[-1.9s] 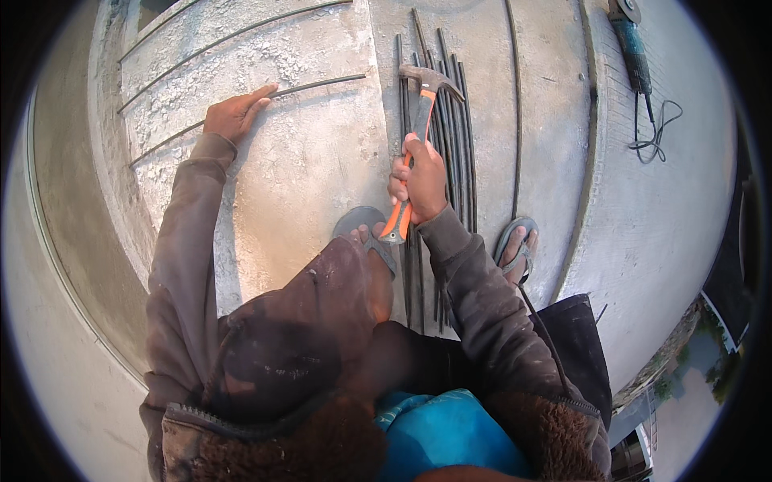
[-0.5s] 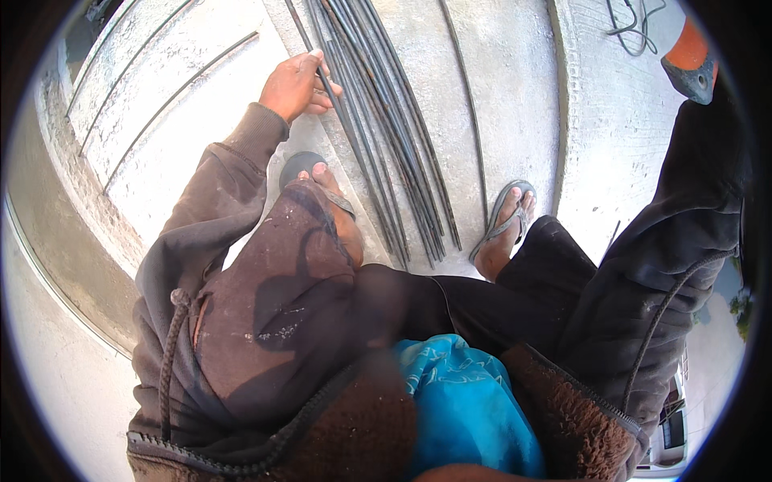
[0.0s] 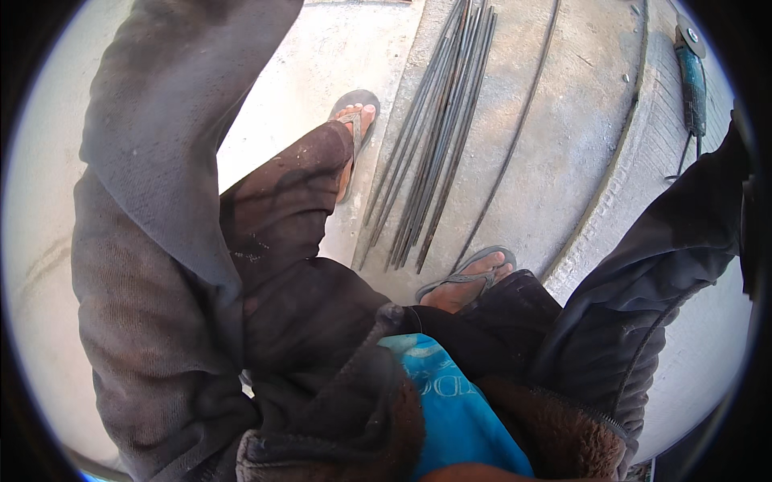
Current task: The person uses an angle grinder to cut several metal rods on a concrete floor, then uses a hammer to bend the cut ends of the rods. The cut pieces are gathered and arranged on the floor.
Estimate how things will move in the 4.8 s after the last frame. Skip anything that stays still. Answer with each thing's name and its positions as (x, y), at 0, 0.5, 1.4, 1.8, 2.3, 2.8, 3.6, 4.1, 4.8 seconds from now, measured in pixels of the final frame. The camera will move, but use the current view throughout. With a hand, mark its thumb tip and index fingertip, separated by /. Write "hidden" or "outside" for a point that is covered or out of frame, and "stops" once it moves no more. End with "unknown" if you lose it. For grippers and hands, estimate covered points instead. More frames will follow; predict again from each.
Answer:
claw hammer with orange and grey handle: hidden (716, 126) (468, 114) (460, 129) (409, 143) (462, 142) (479, 160) (403, 134) (440, 140)
short steel rod: (370, 56) (319, 41) (302, 56) (303, 58) (320, 62) (319, 57) (318, 60) (316, 58) (316, 54)

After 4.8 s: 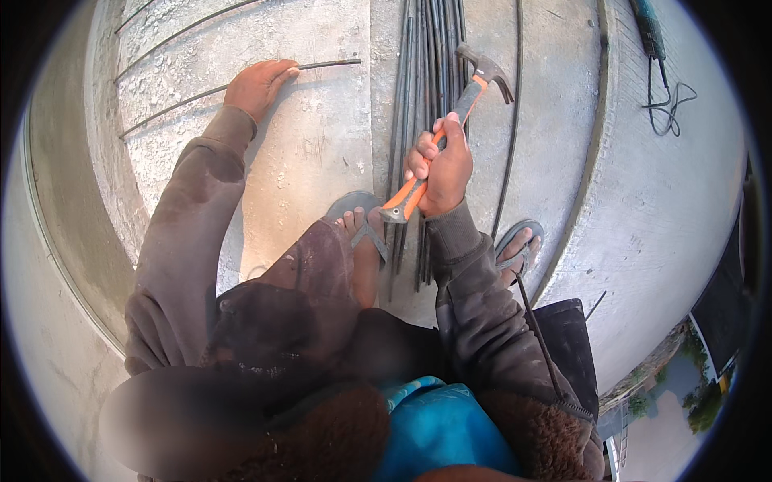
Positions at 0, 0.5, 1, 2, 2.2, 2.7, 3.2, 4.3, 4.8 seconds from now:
claw hammer with orange and grey handle: (444, 139) (417, 138) (411, 134) (401, 48) (392, 44) (381, 52) (405, 53) hidden hidden
left hand: (294, 72)/(293, 66) (292, 76)/(290, 70) (291, 71)/(289, 65) (291, 5)/outside (291, 0)/outside outside outside (399, 28)/(382, 23) unknown
right hand: (440, 120)/(424, 133) (416, 122)/(406, 138) (414, 123)/(400, 139) (403, 33)/(389, 50) (392, 28)/(383, 46) (388, 35)/(379, 52) (412, 35)/(404, 55) unknown

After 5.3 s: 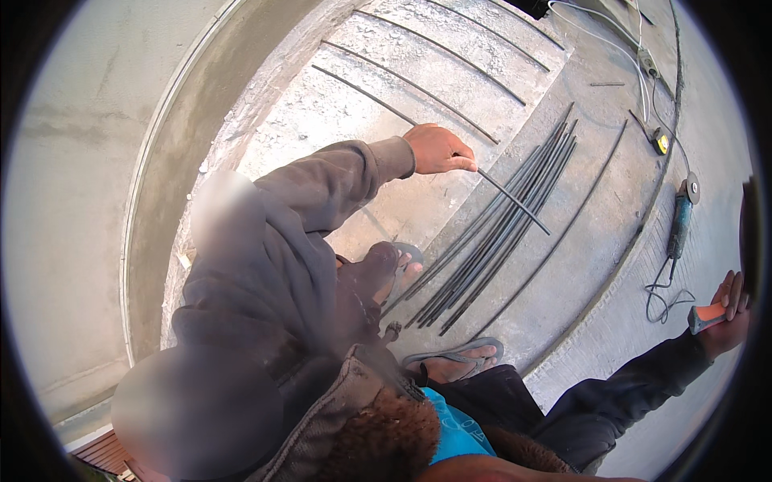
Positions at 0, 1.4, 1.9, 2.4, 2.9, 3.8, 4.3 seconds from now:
claw hammer with orange and grey handle: hidden (586, 225) (572, 231) (569, 231) (566, 231) (561, 231) (549, 233)
short steel rod: (444, 143) (387, 133) (385, 137) stops
left hand: (474, 168)/(466, 166) (417, 159)/(413, 158) (413, 162)/(410, 161) stops

